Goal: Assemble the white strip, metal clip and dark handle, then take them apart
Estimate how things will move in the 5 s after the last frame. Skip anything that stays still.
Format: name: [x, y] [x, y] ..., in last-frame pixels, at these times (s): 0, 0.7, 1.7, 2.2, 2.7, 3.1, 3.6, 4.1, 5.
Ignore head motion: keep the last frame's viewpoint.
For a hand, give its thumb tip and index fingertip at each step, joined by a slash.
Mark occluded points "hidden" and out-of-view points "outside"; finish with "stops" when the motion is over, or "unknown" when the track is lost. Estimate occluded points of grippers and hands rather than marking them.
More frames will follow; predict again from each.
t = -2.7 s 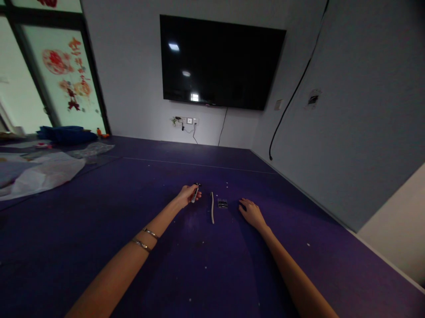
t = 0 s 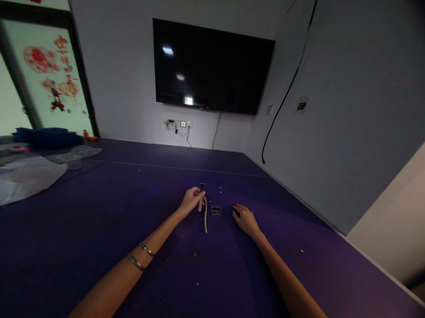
white toothbrush-like strip: [206, 216] [206, 216] [221, 187] [224, 187] [223, 188] [222, 189] stops
left hand: [206, 192]/[204, 194] [211, 193]/[207, 193] [210, 198]/[204, 195] [211, 200]/[206, 198] [212, 201]/[207, 199] stops
right hand: [234, 212]/[233, 207] [230, 203]/[229, 203] [224, 194]/[223, 200] [235, 192]/[230, 190] [235, 193]/[231, 191] stops

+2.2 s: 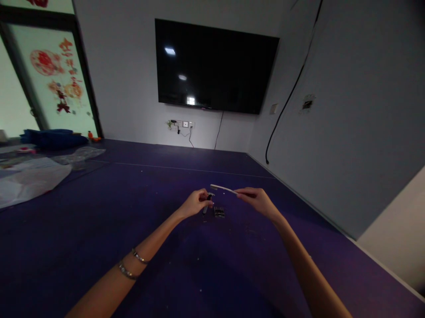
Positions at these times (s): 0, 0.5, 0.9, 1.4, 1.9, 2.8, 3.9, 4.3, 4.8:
white toothbrush-like strip: [227, 189] [226, 191] [226, 192] [224, 195] [226, 192] [227, 195] [230, 196] stops

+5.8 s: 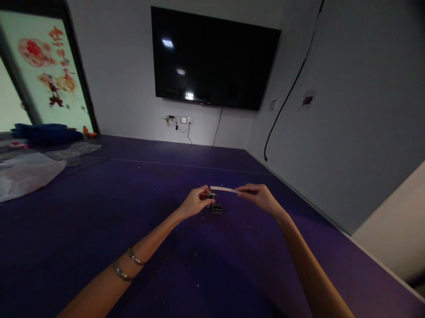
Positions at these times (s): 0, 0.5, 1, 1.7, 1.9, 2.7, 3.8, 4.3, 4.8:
dark and silver razor handle: [210, 199] [209, 199] [209, 198] [210, 199] [210, 198] [209, 198] [208, 199] [210, 197] [202, 192]
white toothbrush-like strip: [227, 189] [224, 192] [224, 189] [226, 189] [227, 192] [228, 192] [224, 193] [232, 180] [229, 176]
left hand: [216, 201]/[210, 199] [216, 202]/[209, 200] [216, 202]/[210, 199] [215, 202]/[209, 199] [215, 201]/[209, 199] [215, 201]/[209, 199] [216, 202]/[211, 200] [216, 202]/[215, 200] [210, 192]/[209, 192]
right hand: [239, 195]/[235, 191] [238, 195]/[234, 192] [238, 193]/[234, 190] [240, 194]/[235, 191] [240, 195]/[235, 191] [241, 196]/[237, 192] [238, 195]/[233, 192] [243, 189]/[238, 184] [238, 187]/[233, 181]

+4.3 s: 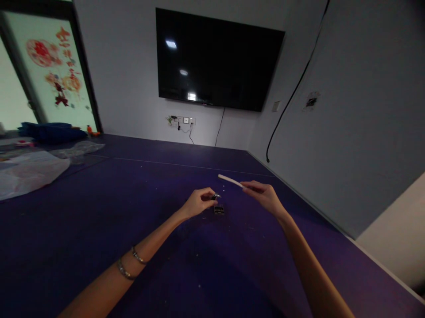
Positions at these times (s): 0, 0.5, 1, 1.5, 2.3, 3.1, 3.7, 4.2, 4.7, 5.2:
dark and silver razor handle: [212, 198] [204, 192] [205, 186] [203, 186] [205, 187] [208, 189] stops
white toothbrush-like strip: [234, 181] [231, 177] [227, 185] [225, 200] [225, 204] [224, 204] [223, 200] [220, 203] [219, 207] [218, 208]
left hand: [218, 203]/[216, 200] [212, 192]/[211, 193] [207, 187]/[209, 189] [205, 187]/[208, 189] [208, 188]/[210, 191] [210, 192]/[211, 192] [211, 193]/[212, 192] stops
right hand: [245, 190]/[240, 185] [240, 188]/[235, 182] [231, 195]/[227, 184] [230, 212]/[225, 200] [229, 215]/[225, 203] [225, 217]/[223, 204] [222, 215]/[222, 202] [219, 217]/[220, 203] [218, 221]/[219, 206] [217, 221]/[218, 206]

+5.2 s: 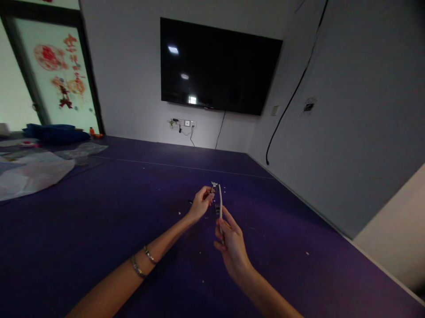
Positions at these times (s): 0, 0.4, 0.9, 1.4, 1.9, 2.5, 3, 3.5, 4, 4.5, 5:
dark and silver razor handle: [211, 192] [212, 193] [211, 192] [212, 192] [211, 192] [209, 190] [209, 192] [207, 192] [208, 192] [209, 193] [212, 201]
white toothbrush-like strip: [220, 207] [221, 207] [223, 202] [221, 201] [221, 206] [227, 201] [242, 173] [231, 189] stops
right hand: [220, 219]/[221, 205] [220, 220]/[222, 206] [220, 217]/[221, 203] [220, 216]/[221, 202] [221, 219]/[222, 205] [226, 216]/[227, 202] [240, 184]/[238, 178] [236, 194]/[233, 197] stops

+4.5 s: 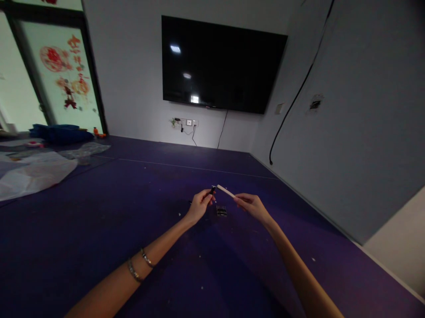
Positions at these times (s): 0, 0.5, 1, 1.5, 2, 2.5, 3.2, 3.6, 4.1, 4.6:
dark and silver razor handle: [210, 194] [213, 203] [214, 203] [214, 203] [210, 196] [207, 197] [209, 196] [210, 197] [208, 196] [206, 196]
white toothbrush-like strip: [230, 193] [231, 193] [231, 194] [230, 192] [236, 186] [215, 203] [215, 197] [216, 197] [214, 201] [209, 202]
right hand: [236, 199]/[233, 199] [235, 198]/[233, 198] [236, 199]/[233, 198] [236, 198]/[233, 197] [235, 191]/[234, 192] [213, 205]/[210, 207] [213, 202]/[211, 208] [213, 203]/[212, 208] [212, 205]/[210, 209] [208, 206]/[206, 210]

